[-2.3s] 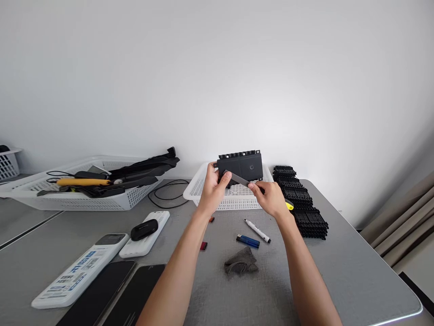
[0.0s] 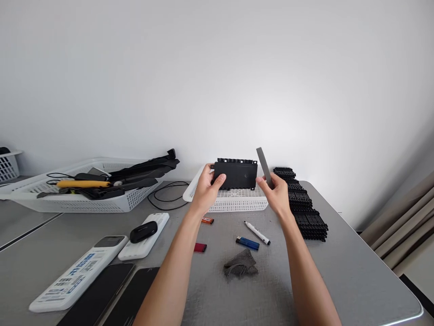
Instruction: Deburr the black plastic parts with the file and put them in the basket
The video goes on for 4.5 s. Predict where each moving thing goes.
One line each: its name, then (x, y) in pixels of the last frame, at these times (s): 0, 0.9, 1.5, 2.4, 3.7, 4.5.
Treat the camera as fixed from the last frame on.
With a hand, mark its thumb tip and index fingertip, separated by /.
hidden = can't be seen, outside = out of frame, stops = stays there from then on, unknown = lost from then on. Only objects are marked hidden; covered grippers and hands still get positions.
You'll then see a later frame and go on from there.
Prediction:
black plastic ribbed plate: (236, 174) (251, 170) (236, 188) (225, 183) (228, 183) (244, 192)
metal file with yellow-black handle: (271, 184) (267, 192) (257, 193) (271, 191) (272, 191) (268, 188)
left hand: (225, 174)/(222, 167) (252, 193)/(245, 191) (236, 187)/(224, 177) (230, 184)/(213, 177) (232, 185)/(215, 178) (244, 190)/(234, 185)
right hand: (259, 179)/(265, 189) (253, 176)/(251, 171) (250, 184)/(245, 186) (255, 186)/(272, 196) (259, 185)/(275, 194) (249, 188)/(265, 192)

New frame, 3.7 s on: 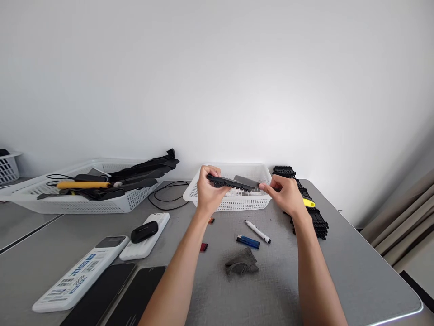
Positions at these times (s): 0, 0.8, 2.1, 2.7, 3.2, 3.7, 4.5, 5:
black plastic ribbed plate: (229, 183) (244, 191) (239, 180) (235, 183) (233, 182) (231, 182) (231, 183) (236, 185)
metal file with yellow-black handle: (273, 190) (268, 187) (270, 180) (269, 192) (268, 192) (273, 192) (277, 192) (266, 186)
left hand: (232, 184)/(215, 177) (245, 189)/(234, 184) (239, 180)/(229, 170) (232, 185)/(227, 182) (228, 186)/(224, 181) (230, 185)/(222, 181) (230, 185)/(221, 180) (235, 186)/(228, 182)
right hand: (259, 185)/(276, 193) (250, 187)/(265, 191) (266, 173)/(265, 179) (255, 185)/(272, 198) (254, 185)/(273, 198) (258, 186)/(276, 198) (265, 187)/(282, 197) (250, 188)/(255, 190)

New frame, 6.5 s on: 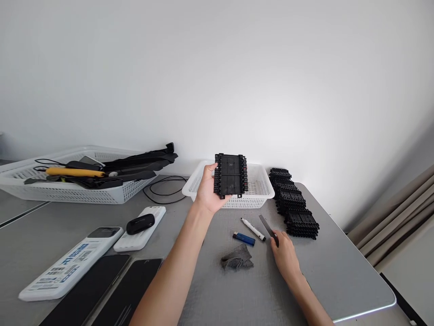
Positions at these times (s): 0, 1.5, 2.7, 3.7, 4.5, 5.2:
black plastic ribbed plate: (231, 175) (242, 181) (242, 179) (234, 179) (237, 180) (239, 179)
metal file with yellow-black handle: (277, 241) (267, 225) stops
grey abrasive cloth: (237, 259) (265, 173) (260, 168) stops
left hand: (219, 164)/(232, 164) (231, 167)/(244, 168) (232, 163)/(244, 165) (223, 162)/(237, 167) (227, 162)/(241, 165) (230, 163)/(243, 165)
right hand: (274, 239)/(270, 234) (263, 172)/(264, 176) (262, 174)/(258, 163) (262, 179)/(258, 163) stops

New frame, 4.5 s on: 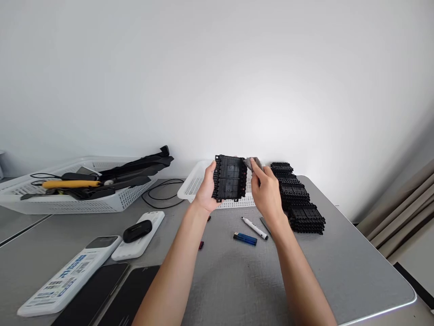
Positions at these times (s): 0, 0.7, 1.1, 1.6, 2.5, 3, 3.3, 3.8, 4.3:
black plastic ribbed plate: (230, 178) (232, 177) (241, 181) (225, 173) (227, 174) (232, 173) (230, 173) (223, 173) (222, 173)
grey abrasive cloth: (253, 164) (254, 164) (252, 169) (237, 183) (235, 174) (232, 175) (230, 174) (235, 177) (234, 187)
left hand: (216, 160)/(234, 162) (221, 161)/(236, 162) (233, 167)/(241, 163) (211, 158)/(227, 155) (212, 161)/(231, 156) (217, 163)/(235, 160) (213, 162)/(234, 158) (205, 159)/(225, 153) (205, 159)/(224, 157)
right hand: (257, 175)/(250, 159) (257, 175)/(251, 160) (253, 180)/(250, 164) (237, 193)/(233, 183) (239, 184)/(234, 174) (235, 186)/(227, 180) (232, 187)/(221, 178) (237, 189)/(231, 174) (236, 196)/(232, 192)

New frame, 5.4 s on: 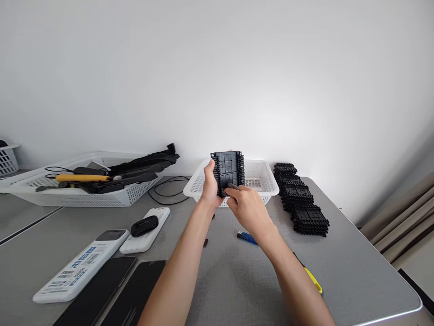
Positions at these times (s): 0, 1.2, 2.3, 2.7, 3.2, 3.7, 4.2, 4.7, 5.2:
black plastic ribbed plate: (228, 172) (239, 178) (239, 174) (238, 176) (236, 175) (234, 173) (228, 171) (235, 173) (250, 179)
grey abrasive cloth: (231, 188) (254, 163) (243, 176) (242, 177) (247, 175) (241, 180) (235, 186) (247, 175) (247, 168)
left hand: (213, 158)/(231, 154) (228, 163)/(245, 162) (227, 164)/(243, 159) (225, 163)/(242, 158) (223, 161)/(240, 159) (220, 160)/(238, 160) (213, 158)/(232, 152) (222, 160)/(240, 157) (239, 166)/(254, 163)
right hand: (233, 196)/(225, 197) (257, 175)/(251, 160) (244, 188)/(240, 171) (247, 187)/(236, 177) (251, 184)/(242, 173) (243, 190)/(237, 178) (238, 197)/(229, 188) (253, 182)/(238, 178) (249, 180)/(242, 163)

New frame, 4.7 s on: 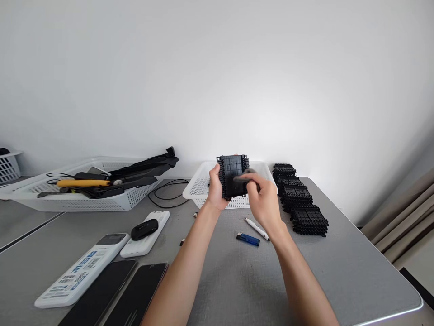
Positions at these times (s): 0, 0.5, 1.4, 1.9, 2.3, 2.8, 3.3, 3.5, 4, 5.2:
black plastic ribbed plate: (233, 175) (248, 180) (234, 175) (236, 176) (233, 175) (230, 173) (243, 182) (242, 178) (232, 175) (229, 176)
grey abrasive cloth: (245, 177) (245, 170) (233, 186) (235, 194) (242, 169) (229, 192) (249, 168) (237, 176) (231, 194) (245, 171)
left hand: (220, 163)/(238, 158) (237, 168)/(252, 164) (220, 164)/(238, 159) (219, 163)/(237, 158) unknown
right hand: (251, 183)/(237, 180) (247, 181)/(240, 165) (237, 199)/(226, 190) (241, 196)/(229, 201) (247, 179)/(239, 166) (236, 203)/(226, 214) (252, 177)/(242, 166) (241, 186)/(227, 180) (239, 199)/(232, 211) (248, 186)/(233, 173)

